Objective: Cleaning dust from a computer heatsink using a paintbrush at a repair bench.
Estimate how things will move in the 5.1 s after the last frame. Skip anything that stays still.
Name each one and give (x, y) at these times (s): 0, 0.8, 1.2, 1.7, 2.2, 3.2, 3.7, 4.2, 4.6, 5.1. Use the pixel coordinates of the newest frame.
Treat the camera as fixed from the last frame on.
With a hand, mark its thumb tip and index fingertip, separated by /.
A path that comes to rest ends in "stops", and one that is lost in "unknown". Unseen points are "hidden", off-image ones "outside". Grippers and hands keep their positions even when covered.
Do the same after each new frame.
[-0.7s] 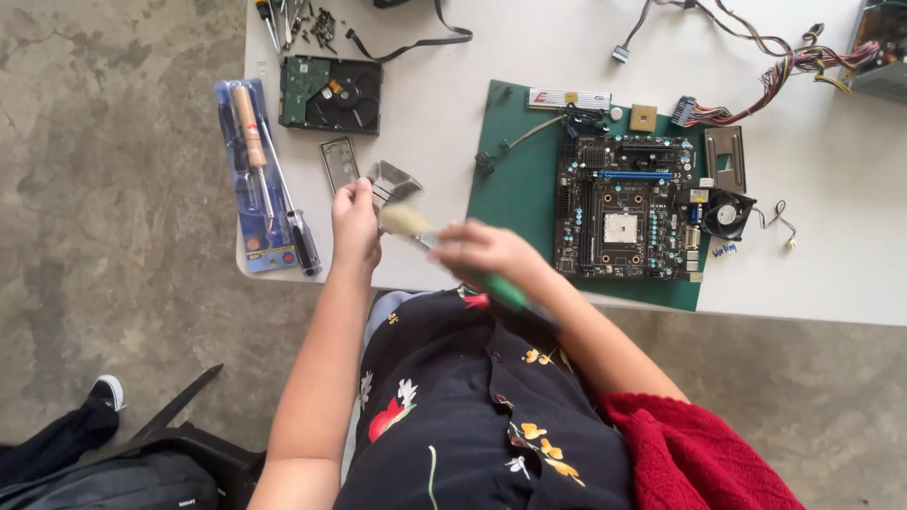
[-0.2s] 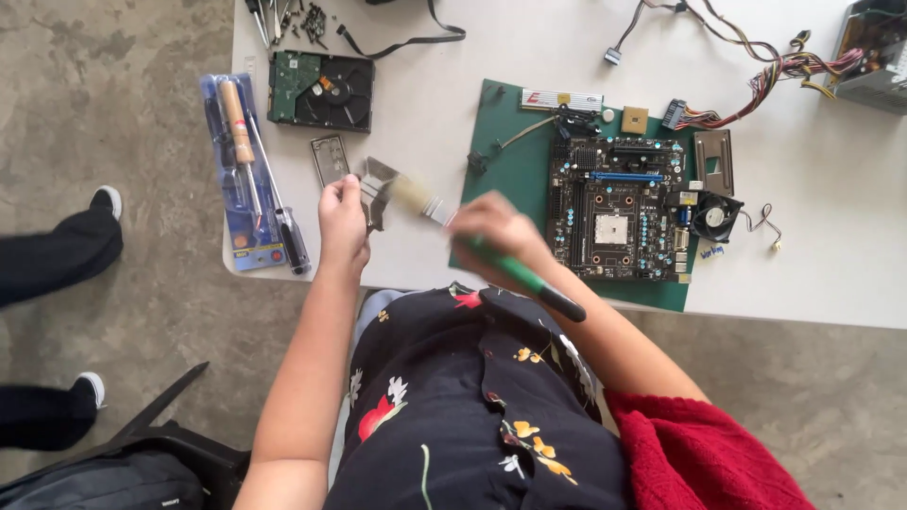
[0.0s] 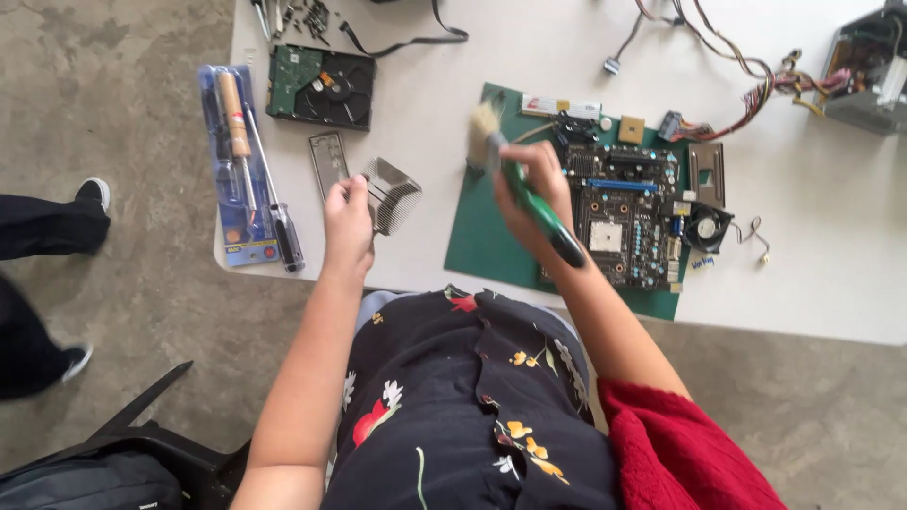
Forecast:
green-handled paintbrush: (524, 188) (461, 281) (555, 259) (515, 277) (485, 271) (497, 272) (478, 280) (497, 242) (513, 247) (528, 230)
finned metal heatsink: (390, 194) (435, 169) (455, 214) (469, 219) (417, 234) (409, 227) (400, 215) (407, 203) stops
left hand: (357, 174)/(363, 184) (391, 174)/(383, 172) (448, 241)/(459, 187) (435, 209)/(475, 182) (396, 219)/(428, 186) (375, 214)/(404, 180) (359, 205)/(396, 174) (367, 200)/(398, 166) (358, 203)/(397, 171) (356, 179)/(401, 168)
right hand: (500, 173)/(501, 149) (429, 279)/(418, 266) (526, 248)/(530, 227) (487, 271)/(472, 265) (460, 258)/(444, 249) (477, 271)/(453, 265) (450, 284)/(433, 273) (462, 237)/(456, 208) (478, 232)/(473, 210) (495, 216)/(496, 192)

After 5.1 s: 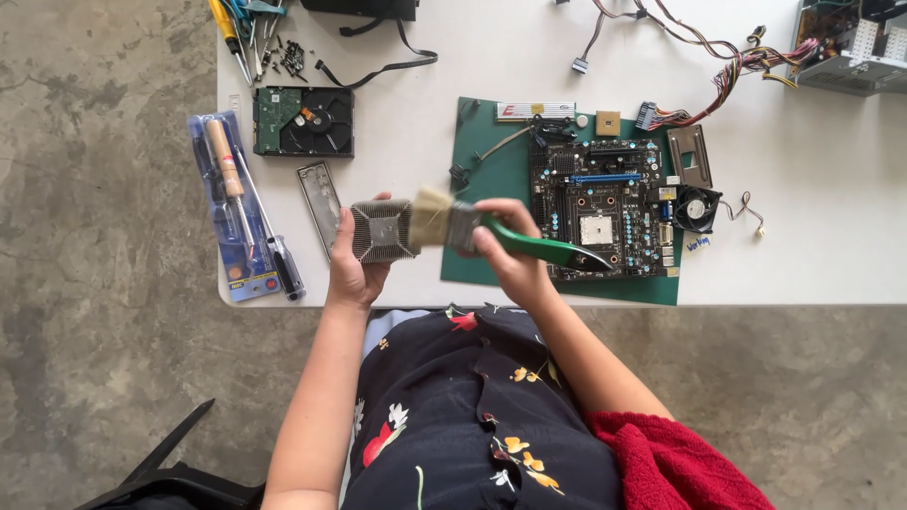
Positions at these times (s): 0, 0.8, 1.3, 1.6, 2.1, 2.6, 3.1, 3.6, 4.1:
green-handled paintbrush: (510, 239) (618, 248) (585, 274) (577, 254) (592, 262) (481, 302) (464, 302) (447, 227) (419, 264)
finned metal heatsink: (384, 231) (482, 247) (482, 244) (484, 243) (486, 234) stops
metal I/O shield plate: (323, 208) (323, 208) (323, 208) (323, 208) (326, 210) (374, 245) (379, 255) (299, 232) (289, 205)
left hand: (342, 209)/(384, 194) (482, 233)/(469, 224) (477, 241)/(465, 222) (480, 254)/(476, 217) (367, 215)/(309, 191) (363, 232)/(388, 202) (383, 255)/(409, 208) (335, 241)/(358, 191) (334, 224)/(369, 174)
right hand: (477, 229)/(476, 207) (595, 232)/(600, 218) (568, 258)/(555, 249) (560, 234)/(549, 224) (579, 243)/(567, 233) (449, 296)/(434, 276) (437, 302)/(420, 291) (424, 208)/(409, 197) (392, 247)/(375, 245)

